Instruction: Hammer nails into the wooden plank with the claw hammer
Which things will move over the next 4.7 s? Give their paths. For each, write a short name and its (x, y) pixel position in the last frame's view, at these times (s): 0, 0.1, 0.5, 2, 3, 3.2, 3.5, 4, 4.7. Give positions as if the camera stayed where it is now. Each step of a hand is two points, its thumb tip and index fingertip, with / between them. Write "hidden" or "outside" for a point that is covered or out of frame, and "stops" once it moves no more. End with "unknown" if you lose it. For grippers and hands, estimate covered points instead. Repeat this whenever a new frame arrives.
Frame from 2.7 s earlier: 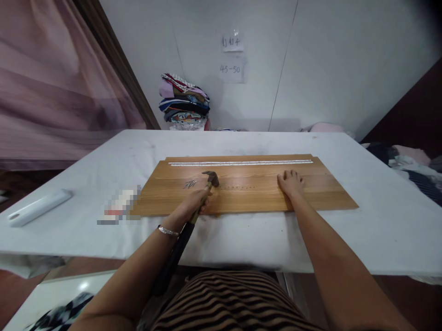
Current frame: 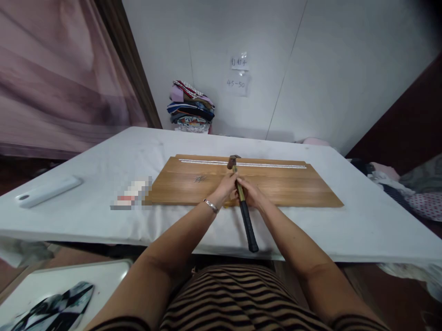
claw hammer with black grip: (243, 204) (247, 205) (251, 208) (243, 211) stops
right hand: (234, 178)/(235, 184) (233, 178)/(237, 185) (232, 182)/(235, 186) (226, 187)/(230, 192) (226, 187)/(230, 195) (227, 186)/(231, 195) (227, 187)/(229, 196) (226, 187)/(231, 195) (226, 187)/(231, 193)

